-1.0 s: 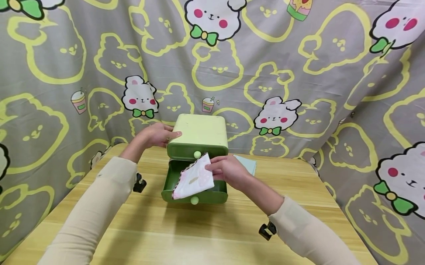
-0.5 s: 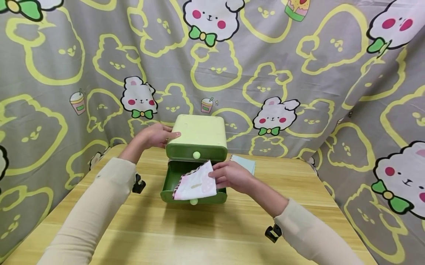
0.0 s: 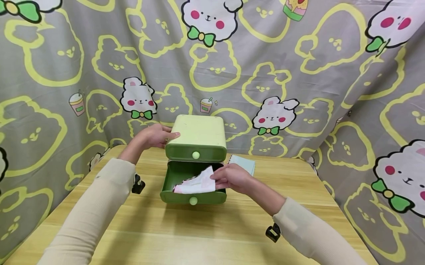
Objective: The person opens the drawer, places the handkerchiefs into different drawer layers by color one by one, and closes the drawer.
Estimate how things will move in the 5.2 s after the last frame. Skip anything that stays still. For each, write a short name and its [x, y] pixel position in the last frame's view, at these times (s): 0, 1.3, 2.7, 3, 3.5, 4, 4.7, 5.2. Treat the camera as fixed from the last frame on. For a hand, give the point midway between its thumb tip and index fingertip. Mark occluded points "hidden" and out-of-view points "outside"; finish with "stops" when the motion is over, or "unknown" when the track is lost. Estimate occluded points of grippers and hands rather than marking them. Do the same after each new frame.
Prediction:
white handkerchief with pink trim: [198, 184] [193, 178] [194, 175] [194, 175] [194, 175] [194, 175] [194, 175] hidden
green drawer with round knob: [193, 191] [193, 191] [193, 191] [193, 191] [193, 190] [193, 188] [195, 177] [195, 171]
right hand: [210, 180] [205, 173] [204, 172] [196, 192] [193, 212] [189, 205] [192, 185] [193, 175]

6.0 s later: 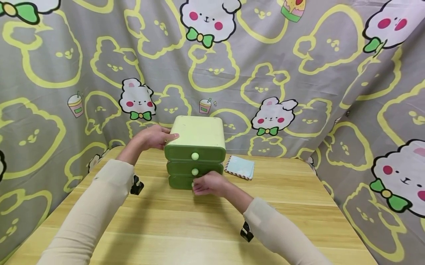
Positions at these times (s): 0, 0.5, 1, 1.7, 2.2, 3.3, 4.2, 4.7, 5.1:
green drawer with round knob: [193, 183] [194, 182] [194, 182] [194, 189] [193, 194] stops
right hand: [193, 185] [193, 187] [192, 188] [192, 197] [191, 206] [189, 216] [216, 184] [243, 158] [256, 157]

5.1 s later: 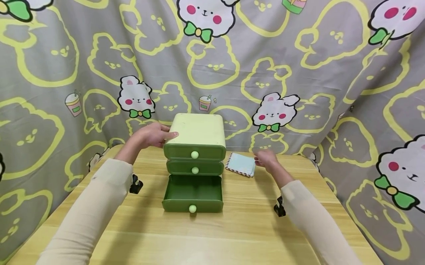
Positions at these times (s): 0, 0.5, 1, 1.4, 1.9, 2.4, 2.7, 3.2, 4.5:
light blue handkerchief: [240, 164] [240, 164] [240, 164] [239, 165] [237, 170] [234, 174] [234, 174] [234, 173] [225, 184]
right hand: [257, 154] [259, 162] [255, 167] [252, 170] [251, 171] [247, 175] [242, 172] [242, 169] [229, 172]

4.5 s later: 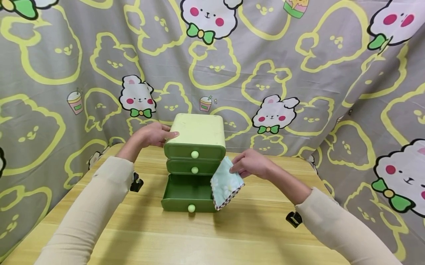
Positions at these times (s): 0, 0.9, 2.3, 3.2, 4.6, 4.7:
light blue handkerchief: [226, 183] [195, 192] [193, 188] [193, 187] hidden hidden
green drawer with round knob: [192, 195] [192, 195] [192, 195] [192, 195] [194, 185] [194, 185]
right hand: [229, 172] [207, 186] [205, 185] [197, 203] [191, 193] [192, 192]

